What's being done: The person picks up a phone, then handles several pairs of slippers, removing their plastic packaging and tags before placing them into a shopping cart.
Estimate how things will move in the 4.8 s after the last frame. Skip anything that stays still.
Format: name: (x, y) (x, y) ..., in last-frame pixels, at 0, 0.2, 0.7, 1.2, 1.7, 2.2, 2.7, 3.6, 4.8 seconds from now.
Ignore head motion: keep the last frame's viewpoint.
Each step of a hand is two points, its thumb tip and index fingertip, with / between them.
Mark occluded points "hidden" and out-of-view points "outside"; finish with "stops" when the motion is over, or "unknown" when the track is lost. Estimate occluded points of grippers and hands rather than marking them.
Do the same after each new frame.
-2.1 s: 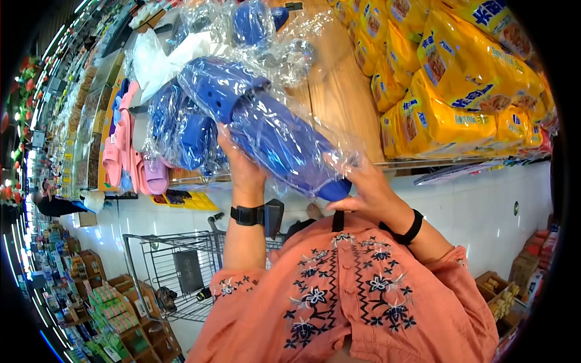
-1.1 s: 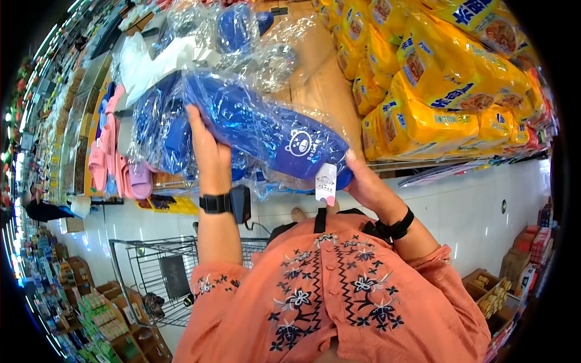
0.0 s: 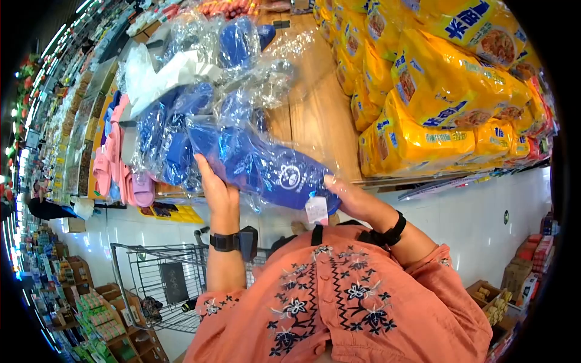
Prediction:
bagged pair of blue slippers: (263, 166) (262, 163) (278, 171) (298, 173) (294, 155) (295, 134) (263, 119) (209, 143) (220, 162)
bundle of bagged blue slippers: (242, 109) (242, 109) (242, 109) (242, 109) (242, 109) (242, 109) (242, 109) (242, 109) (251, 142)
left hand: (197, 155)/(213, 142) (189, 151)/(196, 136) (186, 148)/(192, 135) (216, 160)/(225, 148) (309, 188)/(282, 176) (313, 171)/(308, 170) (232, 146)/(252, 140) (210, 145)/(209, 143) (209, 180)/(204, 167)
right hand: (324, 177)/(305, 189) (327, 176)/(305, 185) (341, 169)/(313, 181) (349, 161)/(321, 174) (341, 151)/(315, 160) (338, 142)/(313, 151) (308, 140)/(286, 145) (267, 142)/(269, 147) (254, 162)/(250, 166)

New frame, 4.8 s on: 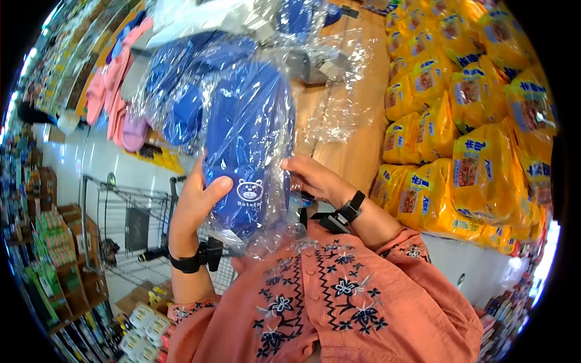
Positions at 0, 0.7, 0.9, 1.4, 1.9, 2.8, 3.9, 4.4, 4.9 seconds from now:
bagged pair of blue slippers: (243, 150) (143, 274) (155, 278) (179, 267) (185, 249) (203, 242) (193, 231) stops
bundle of bagged blue slippers: (285, 136) (162, 239) (168, 251) (190, 246) (196, 225) (213, 222) stops
large bundle of bagged blue slippers: (180, 91) (180, 91) (180, 91) (180, 91) (180, 91) (180, 91) (198, 90) (205, 83) (216, 90)
left hand: (231, 177)/(221, 147) (150, 291)/(155, 278) (160, 295)/(165, 285) (177, 275)/(187, 268) (181, 254)/(188, 249) (218, 255)/(212, 248) (157, 72)/(142, 87) (178, 81)/(176, 84) (186, 80)/(171, 73)
right hand: (282, 162)/(271, 159) (163, 256)/(164, 234) (170, 264)/(174, 250) (182, 256)/(188, 243) (189, 237)/(195, 219) (187, 245)/(192, 242) (236, 92)/(232, 111) (247, 90)/(237, 116) (264, 94)/(260, 112)

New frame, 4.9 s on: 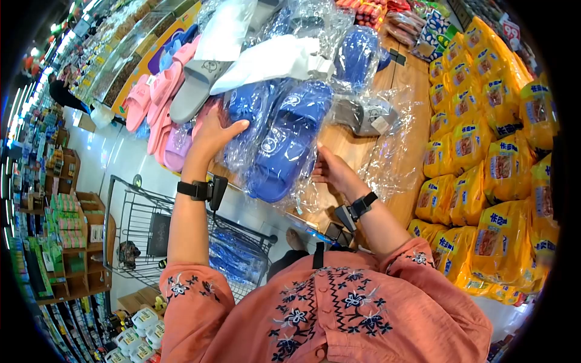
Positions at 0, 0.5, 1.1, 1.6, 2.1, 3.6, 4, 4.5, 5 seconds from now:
large bundle of bagged blue slippers: (275, 134) (275, 129) (275, 129) (273, 128) (276, 127) (286, 173) (242, 263) (200, 294) (209, 279)
white plastic bag: (268, 62) (268, 60) (192, 37) (173, 58) stops
left hand: (247, 120)/(229, 105) (225, 73)/(221, 70) (176, 54)/(180, 61) (234, 100)/(236, 104) (234, 102)/(237, 109) (230, 176)/(239, 163) (176, 265)/(182, 246) (188, 318)/(196, 306) (201, 294)/(212, 284)
right hand: (319, 144)/(312, 160) (325, 147)/(319, 160) (326, 151)/(319, 163) (321, 140)/(310, 154) (322, 135)/(306, 148) (342, 147)/(322, 147) (265, 213)/(251, 210) (192, 277)/(202, 276) (198, 261)/(207, 266)

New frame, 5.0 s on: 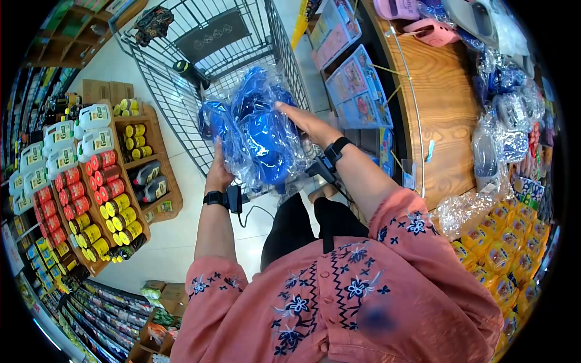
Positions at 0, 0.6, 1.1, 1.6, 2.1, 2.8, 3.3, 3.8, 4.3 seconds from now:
large bundle of bagged blue slippers: (254, 132) (261, 131) (261, 130) (264, 130) (269, 132) (271, 138) (321, 159) stops
empty clear plastic bag: (468, 207) (468, 207) (468, 207) (468, 207) (468, 207) (468, 207) (454, 209) (451, 205) (461, 169)
left hand: (217, 139)/(234, 137) (230, 144)/(229, 130) (238, 143)/(231, 132) (264, 161)/(245, 142) (261, 154)/(260, 131) (263, 142)/(259, 121) (408, 173)/(412, 152) (442, 208)/(446, 194) (468, 171)/(468, 166)
right hand: (279, 102)/(271, 116) (277, 124)/(298, 111) (289, 159)/(298, 134) (297, 172)/(301, 153) (368, 191)/(370, 172) (443, 226)/(454, 221) (448, 231)/(448, 226) (438, 236)/(449, 228) (463, 226)/(462, 217)

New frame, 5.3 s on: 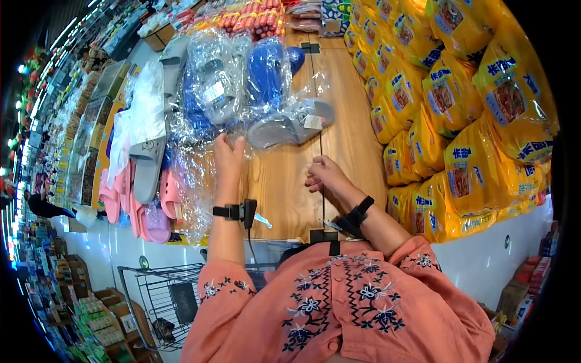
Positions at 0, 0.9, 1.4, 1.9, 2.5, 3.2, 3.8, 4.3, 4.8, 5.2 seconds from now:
bagged gray slipper with tag: (290, 125) (311, 144) (322, 141) (324, 146) (325, 147) (329, 152) stops
gray slipper with bear logo: (147, 168) (147, 168) (147, 168) (147, 153) (186, 173) (288, 186) stops
left hand: (241, 140)/(224, 133) (299, 180)/(298, 183) (173, 156)/(169, 155) (147, 156)/(149, 157) (159, 174)/(162, 175) (276, 191)/(275, 189) (272, 189)/(269, 176) (309, 204)/(307, 187) (327, 195)/(326, 184) (322, 181)/(323, 177)
right hand: (309, 164)/(312, 162) (315, 163)/(308, 169) (327, 156)/(321, 160) (326, 165)/(321, 169) (333, 172)/(331, 176) (342, 178)/(340, 179) (339, 175)/(341, 177) (335, 202)/(339, 191) (345, 188)/(346, 186) (342, 191)/(352, 174)

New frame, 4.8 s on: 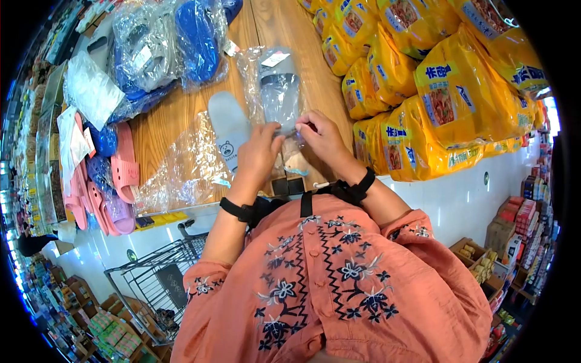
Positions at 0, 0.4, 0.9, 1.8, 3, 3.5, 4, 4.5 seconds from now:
bagged gray slipper with tag: (280, 91) (279, 94) (282, 91) (285, 91) (272, 95) (270, 91) (267, 83) (266, 85)
left hand: (280, 139)/(277, 127) (270, 123)/(271, 119) (288, 143)/(278, 127) (299, 148)/(297, 138) (229, 104)/(226, 100) (258, 160)/(260, 152) (270, 135)/(269, 122) (276, 138)/(281, 130)
right hand: (300, 127)/(300, 125) (295, 131)/(305, 111) (310, 121)/(308, 119) (317, 120)/(314, 119) (295, 120)/(299, 121) (294, 114)/(292, 117) (280, 105)/(285, 115) (280, 105)/(282, 107)

